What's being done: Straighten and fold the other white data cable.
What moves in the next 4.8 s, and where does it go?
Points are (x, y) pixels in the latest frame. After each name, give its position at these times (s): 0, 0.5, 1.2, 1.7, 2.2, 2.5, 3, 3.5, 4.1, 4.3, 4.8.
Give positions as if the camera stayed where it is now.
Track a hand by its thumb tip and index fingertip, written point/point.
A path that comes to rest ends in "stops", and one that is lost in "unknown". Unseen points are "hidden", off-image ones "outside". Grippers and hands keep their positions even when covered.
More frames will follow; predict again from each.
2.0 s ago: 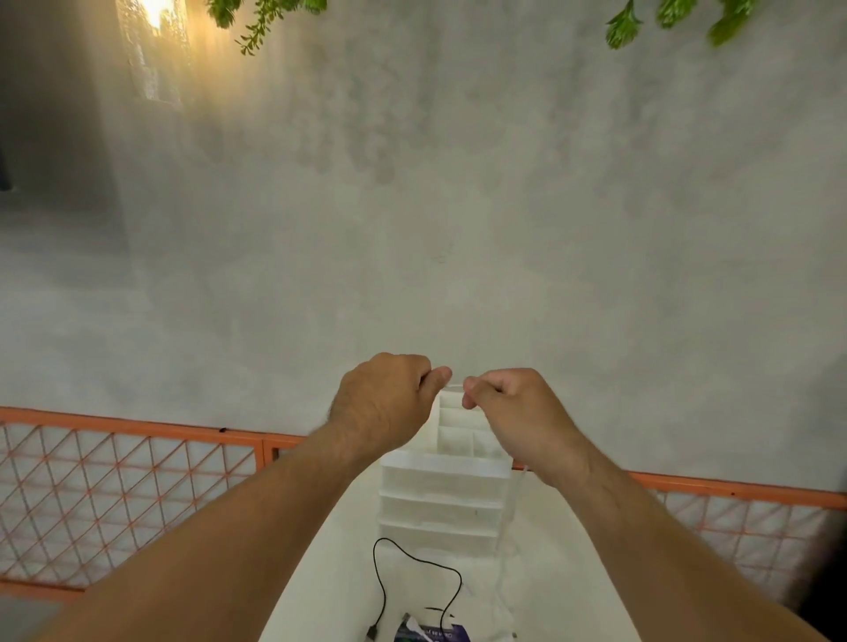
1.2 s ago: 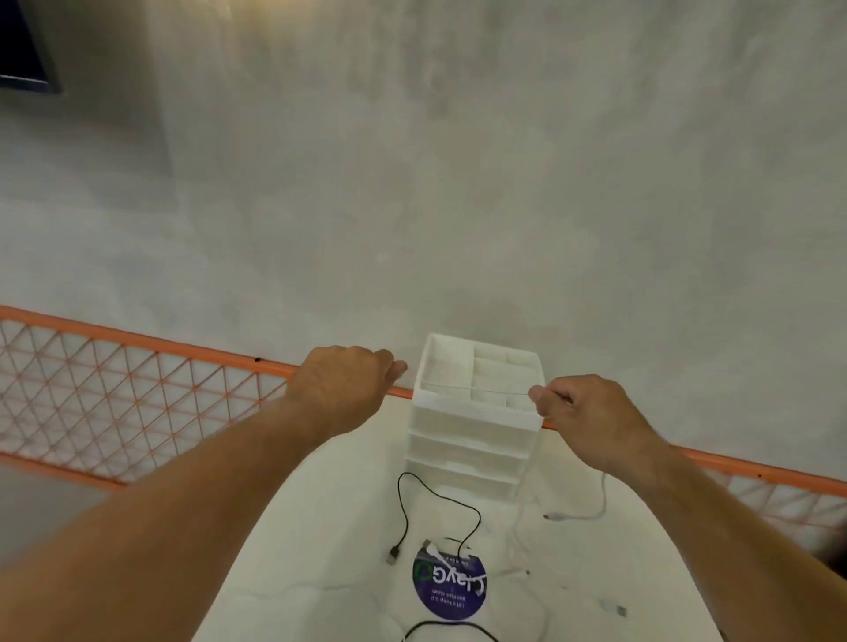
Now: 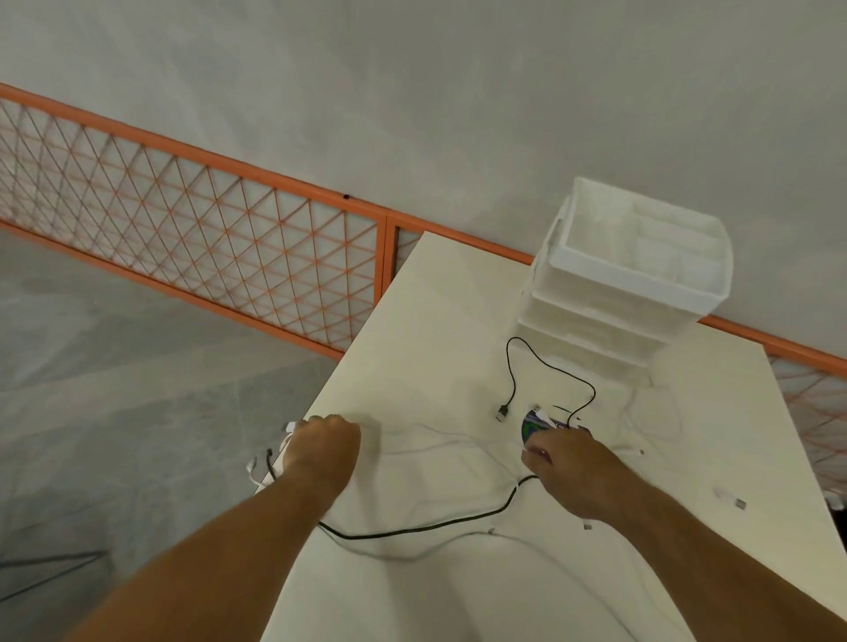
white data cable: (437, 446) (444, 440) (465, 441) (500, 445) (500, 445) (500, 445) (500, 445) hidden hidden hidden hidden
white data cable: (619, 453) (619, 453) (619, 453) (622, 452) (619, 453) (653, 391) (736, 423) (843, 462) outside outside outside
left hand: (316, 441)/(332, 437) (356, 444)/(366, 443) (403, 434)/(399, 438) (457, 417)/(446, 419) (489, 420)/(479, 418) (527, 389)/(521, 385) (738, 267)/(723, 256) outside/(820, 241) outside outside outside
right hand: (529, 450)/(544, 474) (527, 470)/(524, 458) (553, 491)/(551, 479) (575, 458)/(582, 431) (576, 471)/(576, 439) (661, 370)/(658, 385) (751, 306)/(757, 326) outside outside outside outside

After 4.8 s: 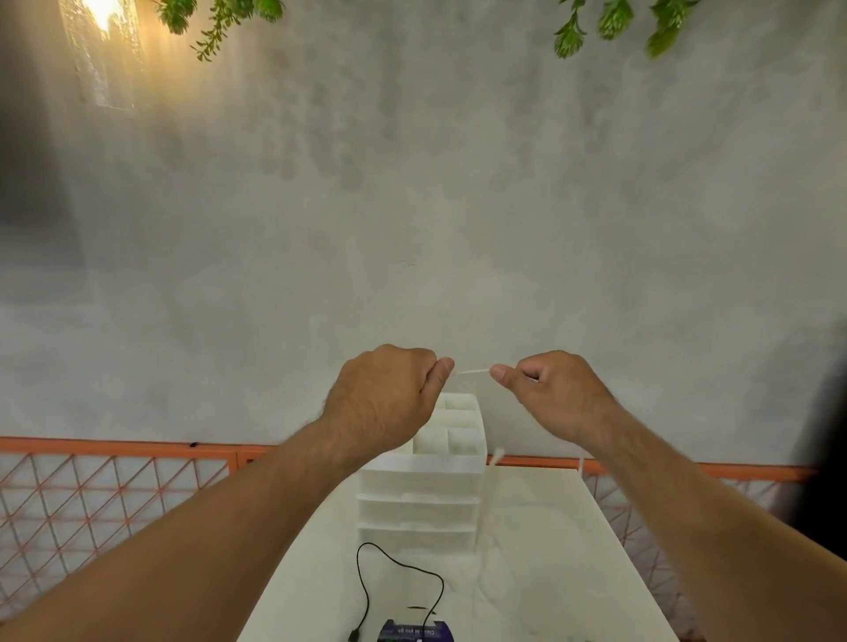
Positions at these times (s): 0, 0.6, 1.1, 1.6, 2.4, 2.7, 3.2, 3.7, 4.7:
white data cable: (483, 372) (470, 342) (450, 352) (450, 354) (431, 364) (451, 369) (434, 368) (446, 391) (424, 398)
left hand: (448, 350)/(414, 390) (372, 344)/(364, 380) (439, 336)/(429, 375) (391, 338)/(371, 376) (424, 336)/(419, 381) (436, 353)/(426, 391) (437, 341)/(428, 388) (427, 373)/(400, 410) (402, 379)/(369, 415)
right hand: (494, 363)/(542, 398) (494, 328)/(523, 370) (457, 338)/(500, 376) (505, 339)/(538, 376) (449, 350)/(453, 378) (476, 358)/(487, 384) (445, 366)/(433, 391) (462, 384)/(487, 414) (445, 393)/(464, 428)

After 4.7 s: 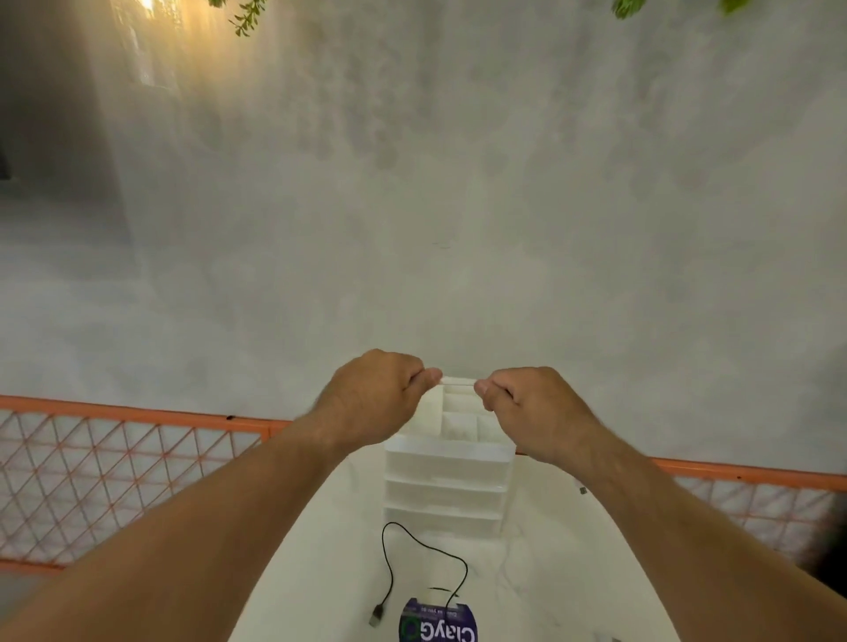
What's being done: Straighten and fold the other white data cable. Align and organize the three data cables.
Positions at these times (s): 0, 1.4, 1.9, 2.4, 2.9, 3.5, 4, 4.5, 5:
white data cable: (458, 384) outside outside outside hidden hidden hidden hidden hidden
left hand: (436, 363)/(401, 398) outside outside outside outside outside outside outside outside
right hand: (480, 380)/(498, 416) outside outside outside outside outside outside outside outside

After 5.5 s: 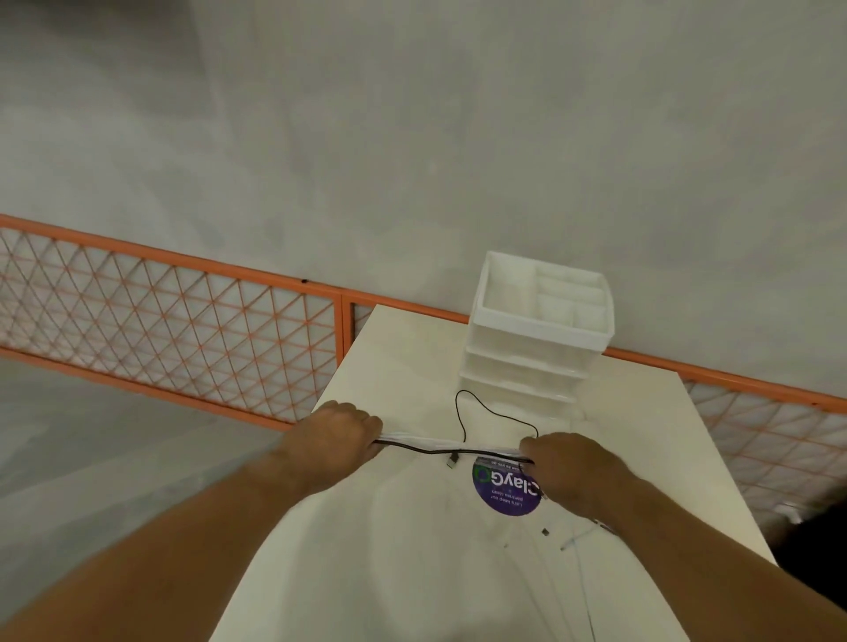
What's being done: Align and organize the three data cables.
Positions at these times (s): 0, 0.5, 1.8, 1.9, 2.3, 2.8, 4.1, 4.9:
bunch of black and white cables: (453, 447) (479, 438) (501, 384) (502, 380) (512, 382) (511, 400) (504, 396) (500, 382)
left hand: (367, 461)/(351, 452) (398, 400)/(379, 400) (467, 358)/(443, 355) (457, 353)/(433, 349) (415, 345)/(402, 343) (448, 351)/(439, 349) (453, 334)/(441, 322) (440, 333)/(429, 324)
right hand: (525, 462)/(529, 459) (578, 456)/(579, 454) (536, 387)/(541, 397) (551, 389)/(554, 401) (596, 415)/(605, 428) (506, 381)/(499, 393) (518, 345)/(492, 367) (497, 366)/(524, 380)

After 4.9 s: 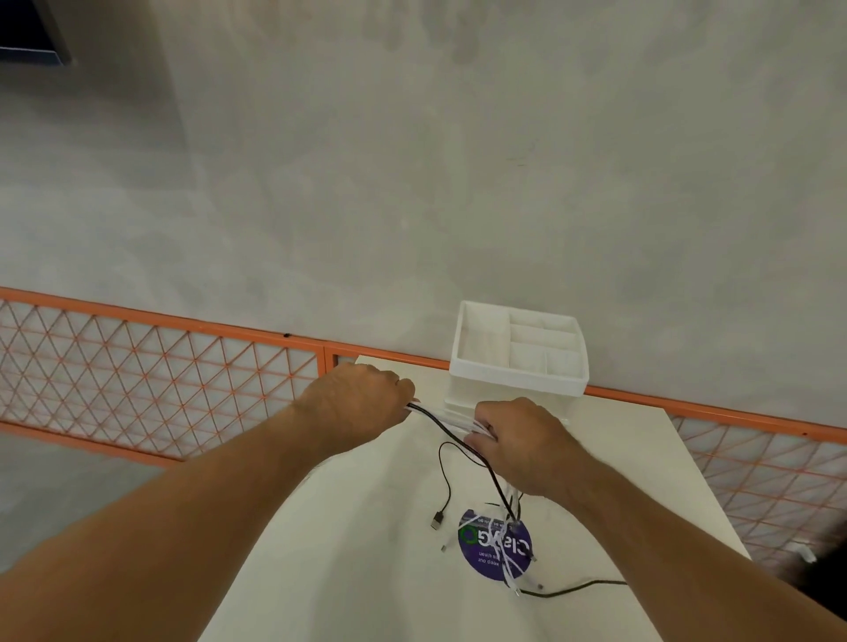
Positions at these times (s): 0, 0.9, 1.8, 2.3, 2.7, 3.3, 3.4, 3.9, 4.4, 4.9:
bunch of black and white cables: (472, 441) (465, 444) (455, 416) (452, 372) (461, 364) (478, 366) (485, 365) (474, 397) (469, 366) (472, 352)
left hand: (406, 395)/(397, 385) (379, 407)/(372, 394) (420, 384)/(417, 375) (429, 358)/(403, 359) (403, 346)/(379, 350) (362, 336)/(340, 343) (377, 339)/(357, 345) (447, 368)/(435, 373) (444, 349)/(424, 359) (401, 352)/(379, 362)
right hand: (464, 427)/(491, 441) (465, 417)/(463, 436) (418, 440)/(421, 404) (459, 372)/(475, 388) (506, 363)/(523, 379) (588, 385)/(604, 410) (588, 402)/(598, 419) (461, 404)/(459, 376) (471, 359)/(484, 392) (524, 329)/(528, 365)

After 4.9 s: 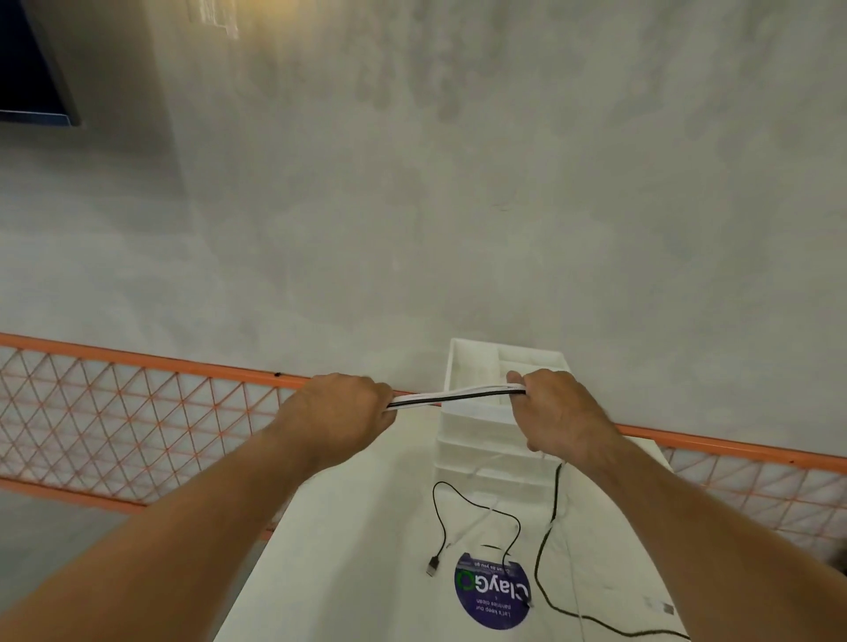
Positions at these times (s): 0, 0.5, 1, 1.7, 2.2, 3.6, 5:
bunch of black and white cables: (463, 393) (464, 376) (482, 368) (482, 366) (488, 387) (513, 358) (473, 399)
left hand: (394, 395)/(373, 405) (369, 425)/(341, 441) (465, 412)/(395, 334) (455, 351)/(434, 373) (417, 373)/(401, 388) (483, 309)/(453, 341) (290, 359)/(272, 397)
right hand: (512, 370)/(518, 404) (508, 351)/(515, 387) (512, 358)/(497, 363) (513, 337)/(521, 369) (553, 360)/(569, 393) (514, 361)/(519, 374) (624, 387)/(639, 398)

